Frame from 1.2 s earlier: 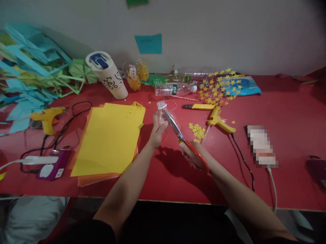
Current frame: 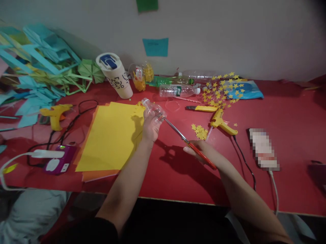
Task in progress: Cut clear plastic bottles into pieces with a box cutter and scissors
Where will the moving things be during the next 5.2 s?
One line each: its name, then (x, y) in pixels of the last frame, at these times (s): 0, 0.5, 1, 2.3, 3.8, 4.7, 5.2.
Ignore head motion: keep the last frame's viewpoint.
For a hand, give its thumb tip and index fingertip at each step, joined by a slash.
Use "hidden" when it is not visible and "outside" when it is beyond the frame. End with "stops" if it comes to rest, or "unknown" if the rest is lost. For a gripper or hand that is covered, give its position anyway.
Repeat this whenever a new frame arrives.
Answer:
clear plastic bottle top: (154, 110) (157, 112) (159, 112) (158, 112) (164, 112) (168, 114) (168, 114)
left hand: (154, 110)/(153, 107) (158, 113)/(154, 109) (161, 114)/(157, 110) (163, 115)/(158, 106) (169, 121)/(163, 108) (174, 124)/(165, 111) (175, 125)/(166, 111)
right hand: (179, 149)/(195, 153) (178, 147)/(189, 154) (178, 146)/(188, 154) (176, 146)/(187, 154) (176, 144)/(188, 153) (178, 141)/(188, 152) (178, 141)/(191, 152)

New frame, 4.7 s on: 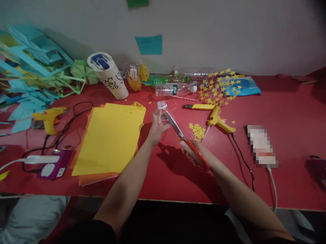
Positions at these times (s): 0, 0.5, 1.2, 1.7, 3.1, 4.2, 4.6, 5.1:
clear plastic bottle top: (164, 114) (164, 114) (155, 111) (151, 113) (154, 113) (155, 112) (155, 112) (158, 112)
left hand: (170, 124)/(161, 111) (171, 125)/(162, 111) (159, 117)/(154, 107) (151, 113)/(148, 109) (157, 114)/(152, 110) (159, 114)/(153, 107) (160, 114)/(153, 108) (163, 117)/(155, 108)
right hand: (175, 141)/(185, 152) (174, 142)/(188, 152) (173, 146)/(184, 154) (175, 149)/(192, 152) (171, 147)/(182, 155) (172, 146)/(181, 154) stops

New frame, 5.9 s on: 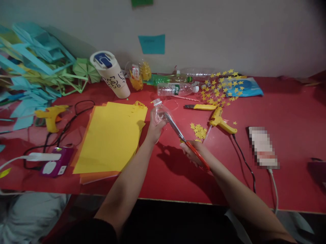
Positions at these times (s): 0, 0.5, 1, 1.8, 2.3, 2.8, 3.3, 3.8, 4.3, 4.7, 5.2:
clear plastic bottle top: (160, 111) (162, 113) (163, 112) (164, 114) (155, 111) stops
left hand: (169, 119)/(161, 108) (170, 121)/(160, 109) (170, 122)/(160, 109) (172, 123)/(162, 110) (161, 114)/(154, 106) (157, 114)/(158, 105) (155, 113)/(155, 107) (155, 113)/(152, 108) (157, 111)/(154, 109) (159, 112)/(155, 106) (159, 112)/(153, 104)

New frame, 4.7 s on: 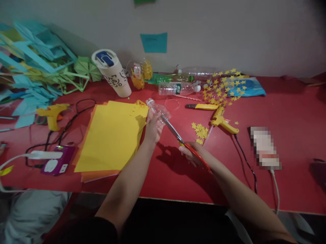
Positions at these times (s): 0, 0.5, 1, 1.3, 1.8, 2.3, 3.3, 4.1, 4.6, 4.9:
clear plastic bottle top: (158, 111) (158, 111) (157, 111) (156, 110) (159, 110) (161, 110) (164, 111) (166, 113) (165, 113) (161, 111)
left hand: (161, 111)/(156, 105) (161, 111)/(155, 103) (161, 111)/(154, 103) (161, 110)/(154, 103) (165, 112)/(157, 103) (168, 115)/(159, 107) (171, 118)/(162, 107) (172, 120)/(164, 109) (171, 120)/(163, 108) (168, 116)/(160, 107)

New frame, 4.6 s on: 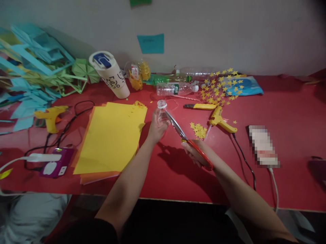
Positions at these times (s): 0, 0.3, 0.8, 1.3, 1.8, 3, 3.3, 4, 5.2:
clear plastic bottle top: (163, 113) (159, 111) (160, 115) (157, 114) (157, 114) (154, 114) stops
red-handled scissors: (186, 139) (184, 140) (186, 136) (185, 138) (184, 140) (184, 140) (183, 142) stops
left hand: (170, 120)/(162, 109) (166, 116)/(158, 107) (159, 116)/(159, 108) (155, 116)/(156, 107) (151, 112)/(156, 106) (155, 109)/(152, 111) stops
right hand: (175, 143)/(188, 151) (176, 143)/(184, 154) (176, 141)/(187, 148) (176, 146)/(191, 150) (173, 147)/(190, 150) (177, 150)/(192, 153) (173, 150)/(187, 154) (172, 151)/(186, 155) (171, 149)/(184, 155)

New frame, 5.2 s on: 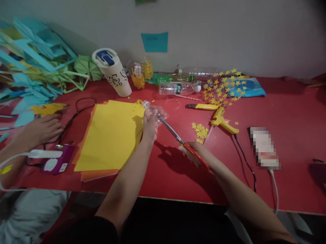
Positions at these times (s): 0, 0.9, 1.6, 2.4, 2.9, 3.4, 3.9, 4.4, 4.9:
clear plastic bottle top: (155, 113) (158, 112) (161, 113) (160, 113) (162, 114) stops
left hand: (157, 107)/(154, 108) (163, 110)/(157, 108) (166, 113)/(160, 108) (167, 114)/(161, 109) (171, 116)/(163, 111) (170, 118)/(162, 110) (171, 119)/(163, 111) stops
right hand: (172, 148)/(185, 155) (173, 146)/(185, 154) (174, 145)/(184, 153) (175, 145)/(186, 153) (176, 143)/(186, 153) (177, 145)/(184, 153) (177, 145)/(187, 153) (178, 142)/(186, 152) (175, 143)/(189, 152)

